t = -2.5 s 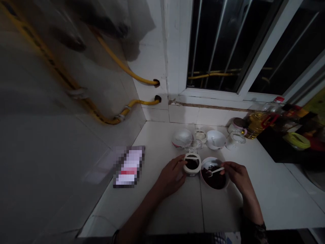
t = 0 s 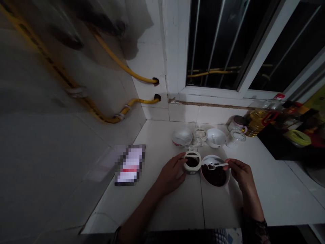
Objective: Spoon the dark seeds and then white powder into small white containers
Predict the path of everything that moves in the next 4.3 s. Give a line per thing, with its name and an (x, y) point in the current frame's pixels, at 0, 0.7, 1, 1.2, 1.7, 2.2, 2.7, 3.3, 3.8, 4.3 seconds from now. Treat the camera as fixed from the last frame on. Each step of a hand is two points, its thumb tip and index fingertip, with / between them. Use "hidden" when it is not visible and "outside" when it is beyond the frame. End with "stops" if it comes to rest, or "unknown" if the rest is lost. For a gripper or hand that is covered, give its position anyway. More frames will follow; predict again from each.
small white plastic spoon: (217, 166) (200, 162) (217, 161) (211, 166) (214, 169) (215, 166) (198, 162) (212, 167) (216, 167) (216, 168)
right hand: (226, 160)/(225, 162) (212, 164)/(204, 162) (226, 159)/(222, 158) (219, 161)/(214, 161) (222, 161)/(219, 163) (225, 159)/(222, 161) (211, 166)/(201, 163) (218, 162)/(214, 165) (224, 160)/(222, 163) (225, 162)/(223, 163)

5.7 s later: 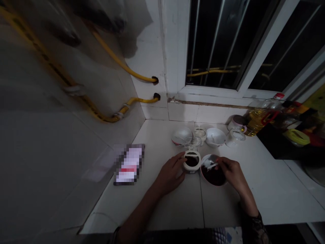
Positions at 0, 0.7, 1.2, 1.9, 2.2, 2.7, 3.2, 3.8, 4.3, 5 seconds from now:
small white plastic spoon: (212, 165) (216, 165) (199, 160) (211, 166) (213, 168) (215, 166) (206, 158) (217, 161) (212, 168) (215, 167)
right hand: (218, 160)/(214, 164) (225, 159)/(223, 161) (210, 162)/(203, 160) (220, 161)/(214, 162) (219, 160)/(217, 164) (223, 161)/(221, 162) (218, 158)/(212, 158) (225, 159)/(220, 157) (219, 161)/(217, 164) (223, 161)/(221, 162)

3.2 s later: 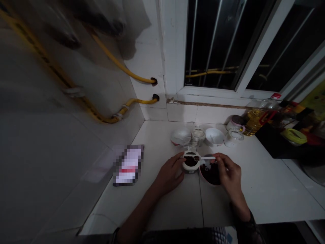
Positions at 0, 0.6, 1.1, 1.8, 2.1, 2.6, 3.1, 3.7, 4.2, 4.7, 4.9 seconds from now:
small white plastic spoon: (205, 158) (215, 161) (211, 168) (213, 166) (209, 157) (217, 158) (215, 168) (211, 166) (210, 168) (214, 168) (214, 162)
right hand: (217, 157)/(210, 158) (223, 158)/(218, 157) (218, 160)/(215, 164) (222, 160)/(220, 162) (221, 154)/(217, 154) (229, 158)/(225, 156) (224, 166)/(219, 166) (219, 161)/(217, 163) (218, 164)/(216, 167) (224, 166)/(222, 165) (224, 160)/(223, 161)

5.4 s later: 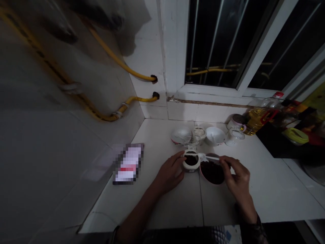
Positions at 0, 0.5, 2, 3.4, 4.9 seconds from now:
small white plastic spoon: (209, 158) (211, 164) (204, 159) (216, 165) (213, 167)
right hand: (223, 161)/(218, 160) (220, 161)/(216, 160) (218, 163)/(211, 161) (226, 162)/(225, 163) (221, 164)/(219, 166)

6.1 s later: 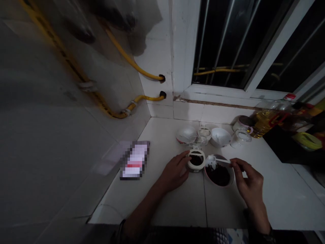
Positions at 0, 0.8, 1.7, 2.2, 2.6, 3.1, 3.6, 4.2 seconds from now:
small white plastic spoon: (220, 161) (219, 167) (222, 165) (202, 161) (221, 162) (217, 167) (221, 167) (222, 167)
right hand: (234, 163)/(230, 161) (230, 164)/(228, 167) (233, 164)/(232, 165) (216, 168)/(208, 166) (231, 163)/(226, 161) (225, 163)/(221, 164) (234, 164)/(231, 166) (234, 164)/(232, 166)

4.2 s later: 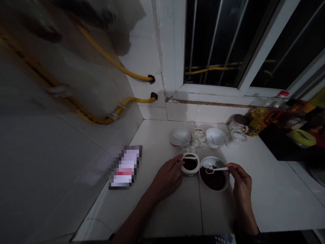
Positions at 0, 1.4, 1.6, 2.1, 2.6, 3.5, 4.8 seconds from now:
right hand: (229, 166)/(227, 168) (219, 166)/(215, 167) (221, 165)/(218, 167) (227, 165)/(224, 166) (228, 164)/(226, 165) (225, 165)/(221, 164) (227, 165)/(225, 166)

